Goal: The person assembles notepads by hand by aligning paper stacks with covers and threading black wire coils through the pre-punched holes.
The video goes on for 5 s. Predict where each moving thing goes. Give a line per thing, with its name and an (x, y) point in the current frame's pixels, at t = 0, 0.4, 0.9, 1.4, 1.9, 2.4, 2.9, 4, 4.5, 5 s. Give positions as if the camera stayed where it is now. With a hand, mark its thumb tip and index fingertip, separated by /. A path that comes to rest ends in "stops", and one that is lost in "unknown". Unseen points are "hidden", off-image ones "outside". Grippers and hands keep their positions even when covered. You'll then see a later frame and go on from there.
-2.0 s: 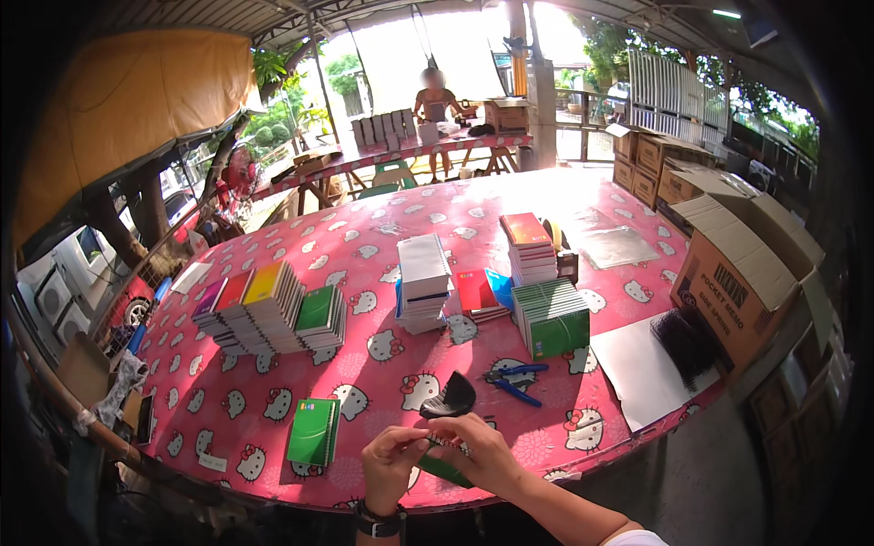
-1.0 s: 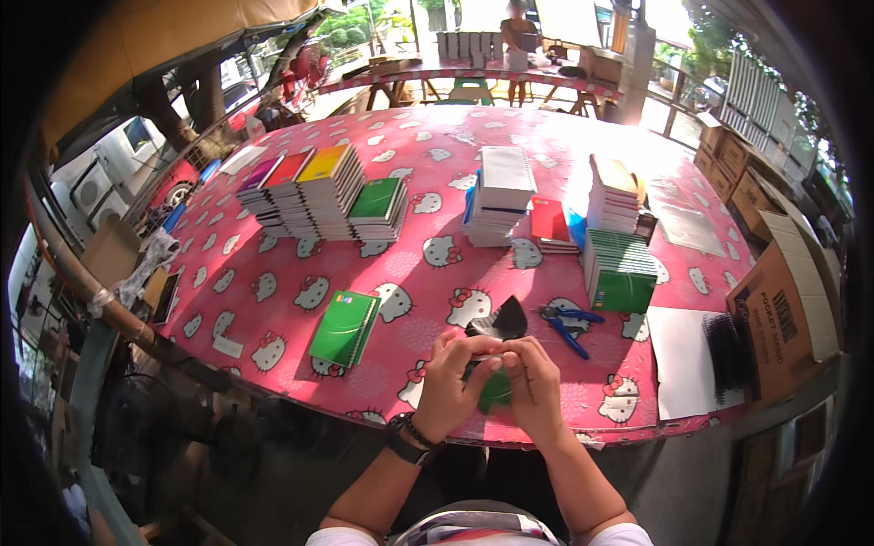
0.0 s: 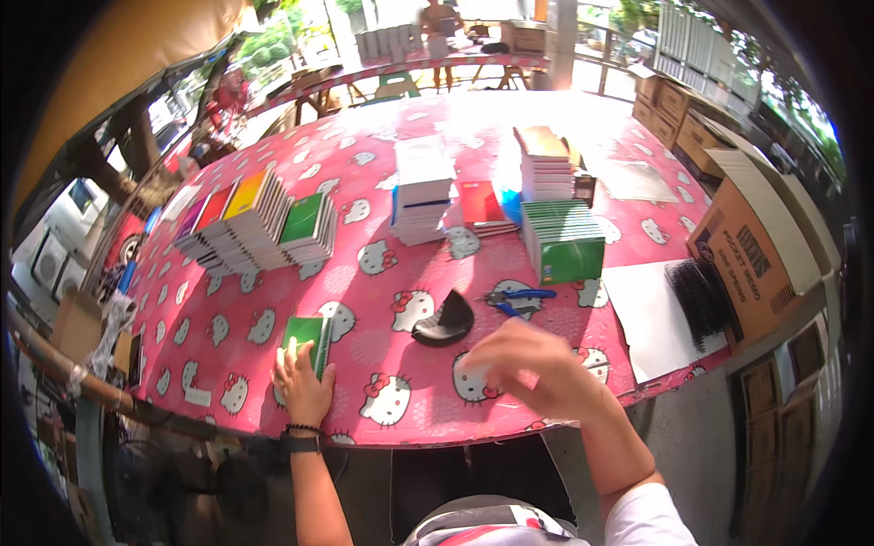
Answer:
green notepad: (571, 261) (571, 261) (564, 263) (446, 358) (434, 384) (431, 374) (433, 374) (418, 367) (419, 375) (403, 386)
black wire coil: hidden hidden hidden hidden hidden hidden (680, 290) (477, 345) (480, 356) (484, 373)
left hand: (332, 370)/(308, 345) (330, 362)/(293, 340) (328, 363)/(304, 350) (451, 371)/(443, 342) (417, 386)/(380, 355) (419, 378)/(429, 362) (417, 376)/(427, 358) (414, 369)/(419, 350) (419, 372)/(419, 359) (442, 384)/(439, 366)
right hand: (493, 385)/(464, 368) outside (562, 258)/(559, 233) (462, 366)/(462, 350) (451, 361)/(451, 355) (685, 282)/(700, 269) (674, 299)/(686, 285) (469, 350)/(462, 343) (468, 363)/(454, 356) (464, 369)/(459, 358)

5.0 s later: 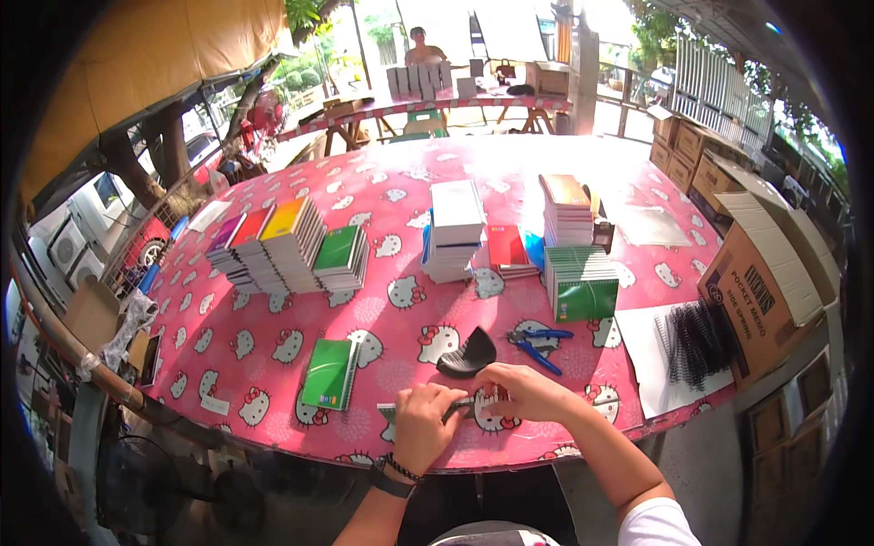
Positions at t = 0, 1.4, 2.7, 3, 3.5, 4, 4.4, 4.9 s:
green notepad: (426, 412) (431, 416) (437, 417) (442, 425) (436, 422) (437, 422) (437, 411) (436, 410)
black curved rubber pad: (470, 355) (478, 352) (464, 354) (509, 405) (490, 390) (482, 383) (476, 377) (455, 383)
black wire coil: (503, 404) (506, 426) (510, 420) (526, 428) (514, 420) (491, 414) (492, 401) (475, 397)
left hand: (463, 412)/(462, 395) (482, 403)/(476, 393) (478, 424)/(473, 409) (469, 425)/(458, 415) (467, 425)/(449, 415) (463, 417)/(444, 390) (449, 419)/(424, 408) (445, 408)/(386, 370)
right hand: (485, 399)/(480, 389) (481, 366)/(486, 335) (451, 376)/(472, 333) (518, 409)/(491, 402) (504, 399)/(476, 394) (491, 396)/(472, 383) (485, 384)/(463, 381) (463, 386)/(443, 382)

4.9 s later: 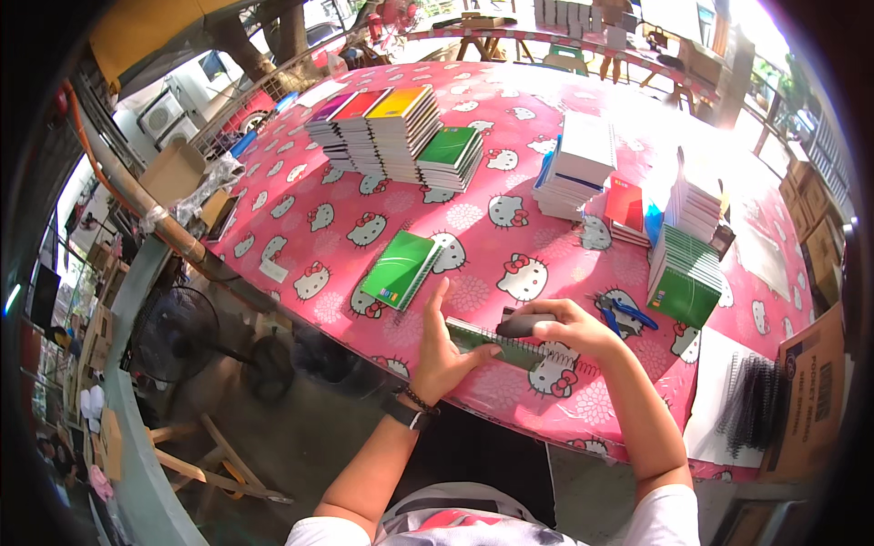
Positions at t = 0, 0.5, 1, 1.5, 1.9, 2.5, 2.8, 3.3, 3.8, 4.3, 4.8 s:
green notepad: (493, 347) (508, 348) (505, 348) (495, 346) (478, 363) (465, 349) (404, 275) (405, 258) (402, 267) stops
green notepad: (683, 298) (683, 298) (683, 298) (683, 298) (683, 298) (683, 298) (683, 298) (681, 297) (629, 307) (515, 365) (534, 375)
black curved rubber pad: (524, 325) (516, 317) (507, 311) (520, 309) (531, 307) stops
black wire coil: (538, 349) (519, 343) (512, 340) (497, 324) (478, 336) (481, 320) (426, 277) (427, 263) (422, 277) stops
left hand: (502, 347)/(457, 285) (501, 351)/(474, 327) (503, 349)/(477, 326) (492, 328)/(478, 311) (473, 335)/(469, 327) (451, 291)/(453, 292) (428, 235)/(424, 222) (419, 286)/(412, 239) (489, 316)/(463, 244) (500, 370)/(503, 345) (517, 370)/(541, 362)
right hand: (531, 332)/(511, 319) (522, 330)/(511, 318) (507, 327)/(509, 295) (489, 324)/(494, 300) (467, 338)/(484, 320) (481, 336)/(500, 289) (526, 371)/(543, 319) (676, 302)/(679, 282) (639, 311)/(647, 304) (550, 366)/(551, 371) (639, 358)/(634, 356)

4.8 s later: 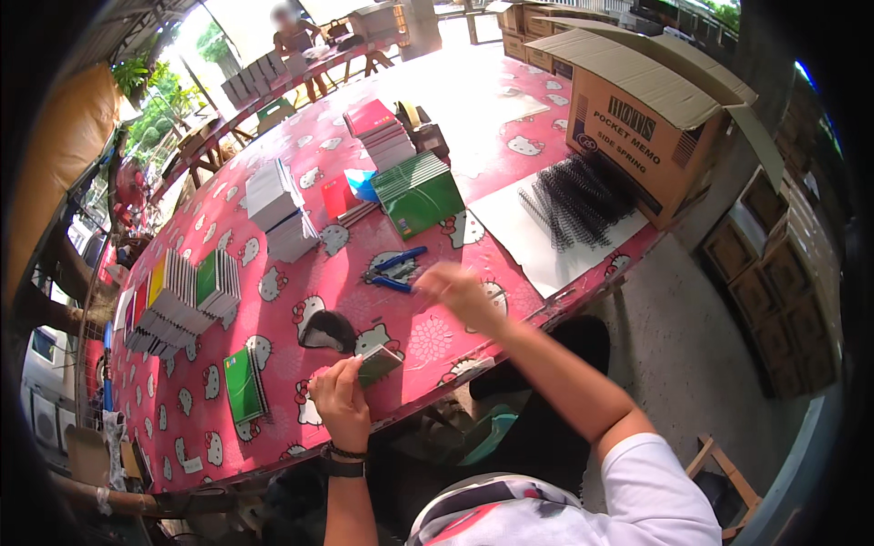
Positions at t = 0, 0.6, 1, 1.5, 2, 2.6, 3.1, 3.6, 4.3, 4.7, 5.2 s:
green notepad: (366, 370) (370, 369) (349, 382) (336, 393) (336, 391) (334, 389) (327, 399) (311, 394) (344, 394) (341, 398) (332, 398)
black curved rubber pad: (329, 332) (329, 332) (329, 332) (329, 332) (329, 332) (329, 332) (329, 332) (334, 332) (382, 317) (390, 371) (386, 371)
black wire coil: hidden (564, 216) (456, 304) (428, 337) (418, 353) (414, 345) (412, 357) (386, 356) (427, 379) stops
left hand: (354, 378)/(357, 359) (362, 378)/(362, 363) (352, 379)/(351, 371) (357, 381)/(357, 371) (357, 382)/(358, 372) (369, 376)/(357, 371) (388, 384)/(376, 370) (374, 375)/(357, 366) (390, 391)/(376, 382) (386, 395)/(371, 390) (388, 397)/(359, 379)
right hand: (426, 283)/(426, 284) (540, 190)/(534, 196) (450, 299)/(434, 292) (409, 348)/(403, 335) (399, 363)/(392, 354) (404, 361)/(391, 350) (395, 352)/(377, 345) (373, 355)/(326, 339) (382, 333)/(380, 313) (399, 372)/(385, 372) (390, 379)/(383, 365)

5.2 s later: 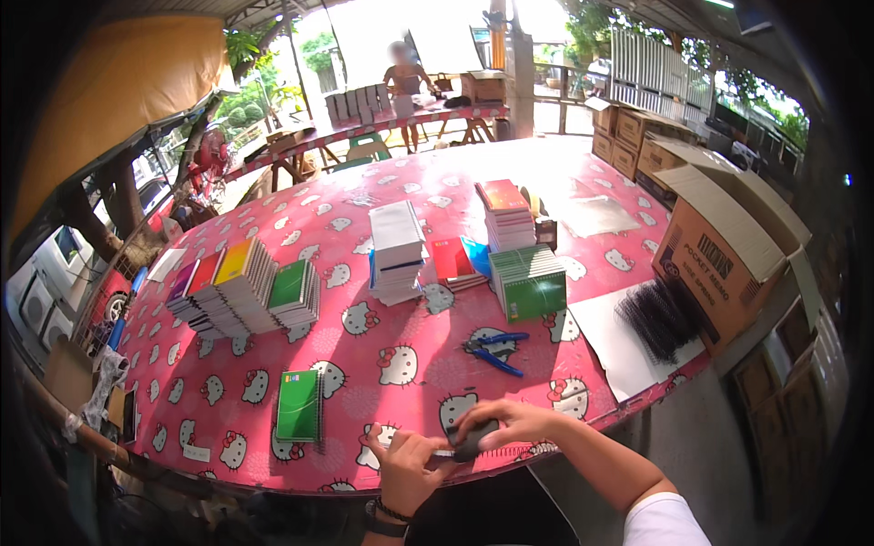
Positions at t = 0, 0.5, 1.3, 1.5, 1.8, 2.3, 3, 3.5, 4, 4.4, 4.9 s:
green notepad: (417, 450) (422, 456) (432, 451) (429, 452) (450, 432) (462, 429) (456, 420) (433, 437) (376, 432) (293, 404) (300, 403)
black curved rubber pad: (472, 437) (463, 442) (449, 431) (444, 442) (480, 384) (465, 395) stops
black wire coil: (503, 450) (489, 452) (477, 454) (469, 454) (452, 420) (460, 409) (458, 413) (428, 424) (373, 410) (312, 405) (317, 406)
left hand: (460, 460)/(439, 438) (450, 465)/(353, 431) (446, 458)/(399, 444) (447, 458)/(399, 444) (450, 429)/(417, 413) (445, 414)/(439, 400) (439, 420)/(427, 406) (430, 428)/(415, 425) (336, 427)/(319, 417) (276, 421)/(264, 415) (250, 400)/(238, 396)
right hand: (477, 445)/(464, 430) (482, 449)/(453, 440) (455, 450)/(440, 434) (448, 451)/(434, 432) (465, 400)/(463, 366) (459, 413)/(452, 385) (439, 423)/(442, 403) (426, 427)/(430, 418) (426, 435)/(433, 384) (512, 407)/(512, 388) (516, 389)/(515, 378)

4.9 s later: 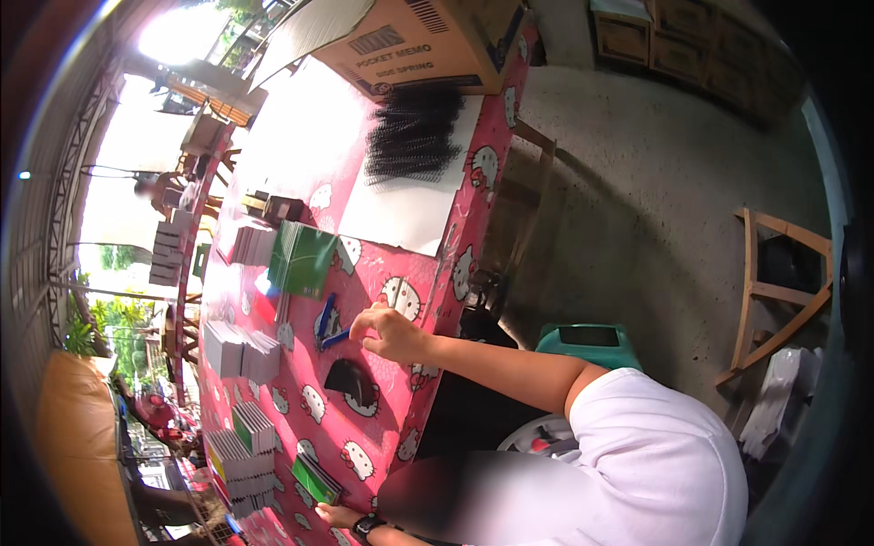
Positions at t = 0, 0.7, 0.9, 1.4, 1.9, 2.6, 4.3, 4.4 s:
green notepad: (310, 261) (310, 261) (310, 261) (310, 261) (310, 261) (310, 261) (369, 395) (360, 394)
left hand: (315, 504)/(314, 508) (499, 513)/(499, 507) (506, 523)/(505, 516) (507, 515)/(508, 517) (508, 515)/(510, 514) (513, 528)/(516, 524) (362, 420)/(359, 416) (358, 418)/(355, 415)
right hand: (364, 341)/(355, 336) (576, 433)/(570, 434) (593, 432)/(584, 427) (601, 423)/(590, 417) (552, 425)/(540, 432) (603, 405)/(604, 400) (374, 376)/(364, 369) (369, 373)/(358, 365)

